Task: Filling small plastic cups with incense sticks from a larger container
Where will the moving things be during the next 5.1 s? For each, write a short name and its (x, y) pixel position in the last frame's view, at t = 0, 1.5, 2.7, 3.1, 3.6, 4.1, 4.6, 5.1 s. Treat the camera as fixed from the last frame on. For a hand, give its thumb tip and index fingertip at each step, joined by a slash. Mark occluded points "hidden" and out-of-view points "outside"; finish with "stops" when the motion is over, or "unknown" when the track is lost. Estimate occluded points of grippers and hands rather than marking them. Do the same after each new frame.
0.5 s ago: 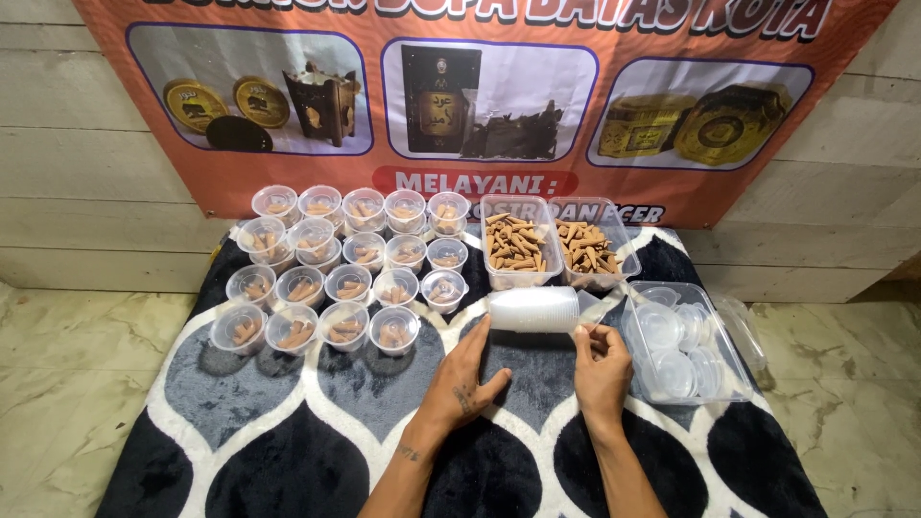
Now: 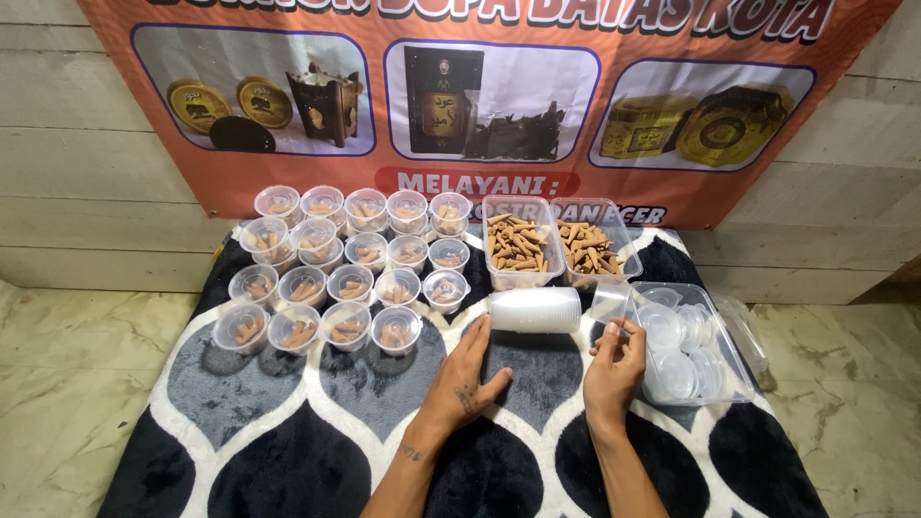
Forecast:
small clear plastic cup: (613, 302) (498, 390) (502, 385) (491, 373) (490, 373) (492, 374) (505, 383) (499, 379)
left hand: (510, 371)/(489, 314) (511, 372)/(497, 373) (517, 430)/(514, 362) (504, 409)/(495, 351) (505, 407)/(502, 351) (519, 413)/(496, 353) (513, 423)/(488, 369) (517, 428)/(512, 351)
right hand: (613, 325)/(610, 325) (507, 364)/(506, 378) (513, 356)/(527, 385) (524, 348)/(522, 378) (520, 351)/(523, 382) (516, 357)/(525, 387) (509, 365)/(506, 353) (511, 365)/(518, 342)

